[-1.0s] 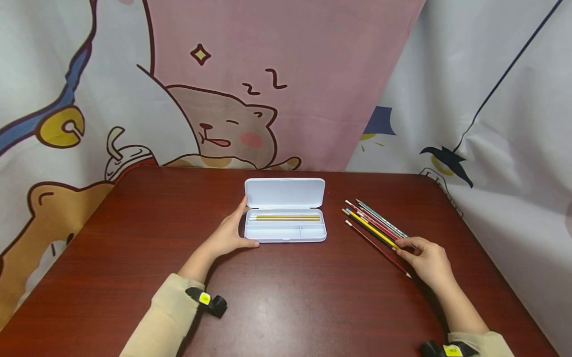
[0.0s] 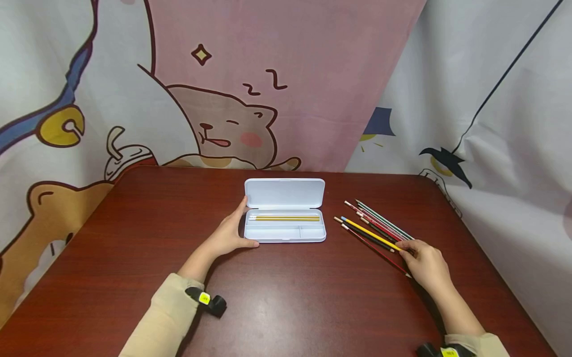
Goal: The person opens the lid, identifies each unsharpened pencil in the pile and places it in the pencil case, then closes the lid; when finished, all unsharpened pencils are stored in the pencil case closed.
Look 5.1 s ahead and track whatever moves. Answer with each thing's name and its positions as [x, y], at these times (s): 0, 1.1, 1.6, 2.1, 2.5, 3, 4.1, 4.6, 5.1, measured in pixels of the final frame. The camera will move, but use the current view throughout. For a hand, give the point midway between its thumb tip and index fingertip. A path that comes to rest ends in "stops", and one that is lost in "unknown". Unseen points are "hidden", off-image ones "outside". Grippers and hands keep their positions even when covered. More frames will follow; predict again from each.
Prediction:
yellow pencil with blue end: [373, 234] [342, 226] [311, 221] [290, 221] [283, 222] stops
right hand: [406, 249] [373, 232] [343, 224] [323, 221] [314, 221] [314, 221] [344, 226] [373, 232] [402, 236]

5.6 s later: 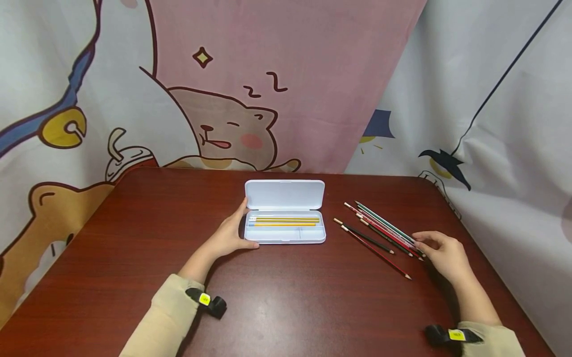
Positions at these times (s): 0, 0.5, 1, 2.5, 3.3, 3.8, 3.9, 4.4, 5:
dark and white striped pencil: [389, 228] [389, 228] [389, 227] [350, 226] [300, 218] [285, 220] stops
right hand: [422, 240] [428, 246] [427, 247] [391, 235] [339, 219] [320, 219] [318, 219] [318, 222] [333, 222]

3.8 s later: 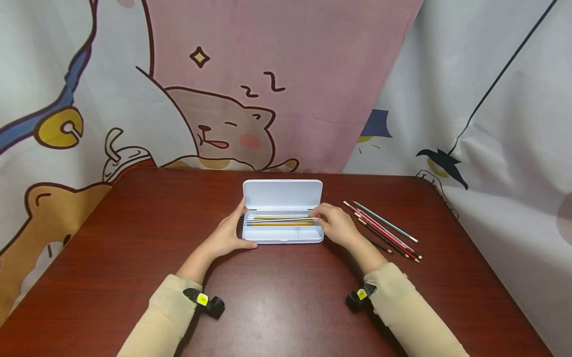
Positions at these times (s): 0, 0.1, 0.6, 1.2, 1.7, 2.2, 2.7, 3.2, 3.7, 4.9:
right hand: [318, 218] [316, 219] [316, 221] [331, 222] [363, 228] [391, 233] [406, 238] [407, 242] [405, 243] [410, 232]

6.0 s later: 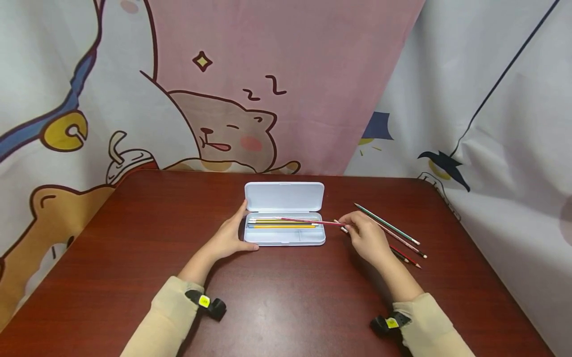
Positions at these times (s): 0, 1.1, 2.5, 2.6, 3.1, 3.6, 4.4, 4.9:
white hinged pencil case: [284, 214] [284, 214] [284, 214] [284, 214] [284, 214] [285, 215] [284, 224] [285, 227]
red pencil with white eraser: [312, 222] [284, 225] [284, 225] [284, 225] [284, 225] [284, 225] [284, 225] hidden
right hand: [350, 225] [317, 223] [319, 190] [318, 185] [313, 182] [313, 189] [316, 214] [318, 235]

